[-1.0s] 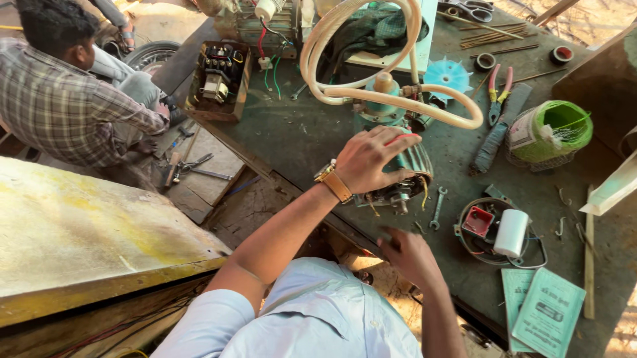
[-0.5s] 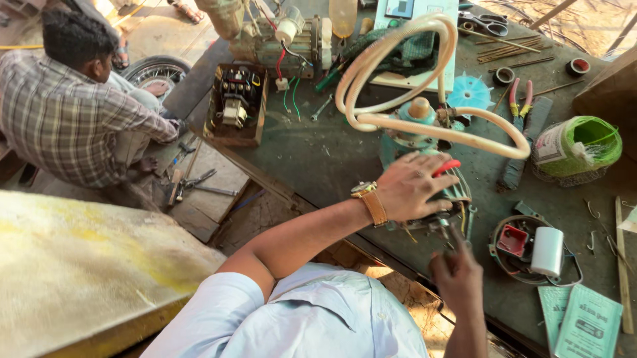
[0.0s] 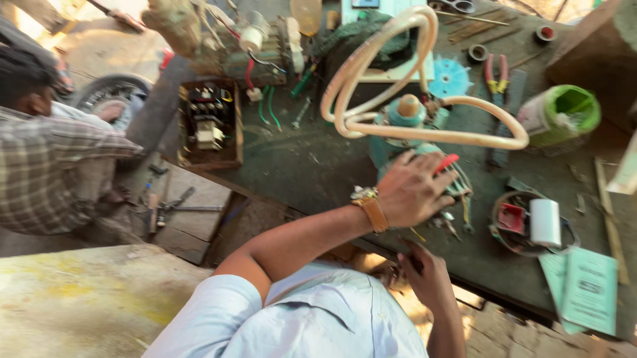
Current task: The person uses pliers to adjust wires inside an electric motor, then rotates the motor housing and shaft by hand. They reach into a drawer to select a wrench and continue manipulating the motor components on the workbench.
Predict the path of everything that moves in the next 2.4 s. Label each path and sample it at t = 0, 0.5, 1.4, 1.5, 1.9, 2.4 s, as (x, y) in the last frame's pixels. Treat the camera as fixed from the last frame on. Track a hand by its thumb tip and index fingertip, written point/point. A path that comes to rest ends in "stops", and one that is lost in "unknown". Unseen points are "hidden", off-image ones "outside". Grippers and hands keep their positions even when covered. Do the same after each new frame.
teal electric pump motor: (423, 174) (425, 174) (431, 168) stops
dark metal hand tool: (410, 255) (450, 236) (419, 245) (419, 246) (417, 245) (451, 231)
right hand: (400, 255)/(402, 238) (431, 246)/(440, 228) (411, 250)/(413, 233) (410, 249)/(413, 234) (411, 246)/(413, 235) (429, 254)/(445, 226)

